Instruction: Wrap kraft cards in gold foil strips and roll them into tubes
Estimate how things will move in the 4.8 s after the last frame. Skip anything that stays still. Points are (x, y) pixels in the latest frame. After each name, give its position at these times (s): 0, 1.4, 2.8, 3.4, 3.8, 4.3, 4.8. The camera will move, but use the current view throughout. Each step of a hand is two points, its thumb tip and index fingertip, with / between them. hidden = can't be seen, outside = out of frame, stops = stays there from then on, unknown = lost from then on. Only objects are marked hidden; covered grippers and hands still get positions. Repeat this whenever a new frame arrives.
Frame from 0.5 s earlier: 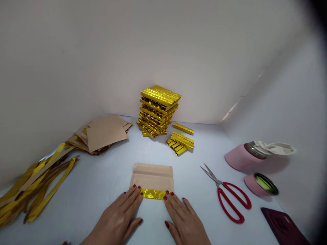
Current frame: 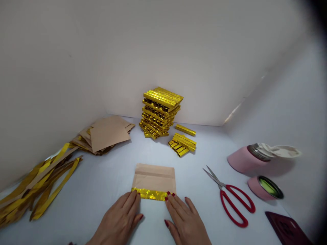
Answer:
gold foil kraft sheet: (154, 182) (161, 185) (161, 198) (153, 203) (155, 206) (152, 201) (153, 200)
left hand: (144, 215)/(143, 197) (147, 192)/(145, 172) (152, 198)/(157, 180) (149, 210)/(155, 188) (146, 216)/(149, 188) (142, 198)/(142, 178) (152, 221)/(155, 204)
right hand: (170, 217)/(165, 201) (157, 232)/(158, 214) (168, 210)/(166, 195) (151, 210)/(153, 185) (166, 207)/(164, 184) (162, 212)/(165, 186) (161, 219)/(165, 185)

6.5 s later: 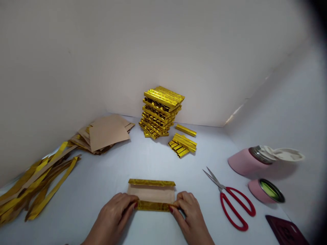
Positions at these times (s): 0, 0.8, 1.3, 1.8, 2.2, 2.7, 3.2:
left hand: (134, 204)/(139, 203) (134, 203)/(135, 198) (131, 202)/(136, 196) (132, 202)/(137, 194) (141, 222)/(149, 207) (136, 233)/(145, 211) (143, 192)/(146, 174)
right hand: (174, 205)/(173, 211) (173, 201)/(176, 211) (173, 203)/(175, 211) (173, 203)/(175, 211) (174, 206)/(168, 201) (165, 231)/(161, 210) (153, 222)/(145, 222)

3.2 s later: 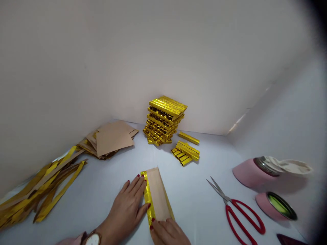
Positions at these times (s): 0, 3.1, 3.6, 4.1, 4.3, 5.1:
left hand: (146, 200)/(149, 181) (166, 204)/(171, 175) unknown
right hand: (155, 232)/(147, 231) (146, 234)/(141, 228) (166, 232)/(157, 222) (147, 233)/(145, 227) (145, 233)/(144, 226) (166, 228)/(163, 223)

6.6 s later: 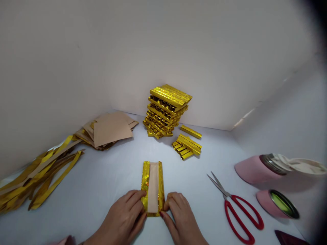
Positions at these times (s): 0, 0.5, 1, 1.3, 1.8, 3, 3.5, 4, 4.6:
gold foil kraft sheet: (153, 189) (153, 188) (153, 189) (153, 188) (153, 189) (165, 202) (166, 212) (151, 217) (153, 217)
left hand: (144, 209)/(148, 213) (142, 223)/(157, 213) (140, 228)/(155, 212) (134, 227)/(150, 214) (139, 224)/(147, 218) (148, 201)/(154, 187) (153, 198)/(156, 196) (148, 200)/(158, 194) (156, 217)/(159, 190)
right hand: (167, 209)/(164, 213) (169, 207)/(165, 214) (173, 217)/(162, 210) (174, 218)/(163, 211) (175, 217)/(163, 211) (176, 211)/(167, 201) (178, 219)/(174, 207) (167, 223)/(159, 226) (165, 215)/(160, 189)

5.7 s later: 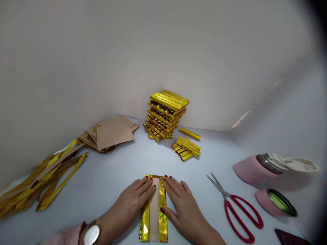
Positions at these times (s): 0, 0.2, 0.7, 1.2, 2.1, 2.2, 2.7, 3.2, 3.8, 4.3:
gold foil kraft sheet: (154, 208) (154, 208) (154, 209) (155, 208) (154, 206) (154, 206) (154, 203) (155, 202) (155, 202) (150, 198)
left hand: (144, 195)/(157, 188) (145, 195)/(157, 182) (146, 197)/(157, 181) (151, 200)/(156, 183) (145, 239)/(150, 221) (142, 240)/(147, 229) (145, 225)/(149, 226) (145, 223)/(150, 228) outside/(153, 227) outside/(156, 225)
right hand: (164, 207)/(162, 183) (164, 207)/(162, 182) (157, 207)/(160, 180) (160, 214)/(161, 182) outside/(161, 220) (163, 243)/(163, 224) (166, 227)/(165, 238) (168, 222)/(164, 231) (168, 232)/(159, 231) (169, 213)/(161, 209)

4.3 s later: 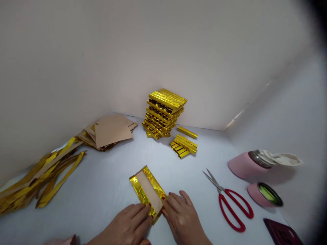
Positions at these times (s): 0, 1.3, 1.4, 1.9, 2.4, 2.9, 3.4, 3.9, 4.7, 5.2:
left hand: (152, 243)/(155, 218) (120, 193)/(130, 184) (119, 190)/(132, 185) (125, 201)/(135, 196) (129, 208)/(137, 206) (129, 207)/(138, 206) (126, 202)/(139, 203) (131, 197)/(137, 197) (128, 210)/(143, 205) (129, 232)/(143, 204)
right hand: (167, 206)/(160, 203) (159, 223)/(159, 211) (159, 223)/(158, 212) (169, 216)/(162, 212) (172, 213)/(163, 212) (169, 211)/(162, 213) (170, 210)/(162, 208) (170, 204)/(164, 201) (170, 201)/(165, 207) (156, 223)/(154, 207)

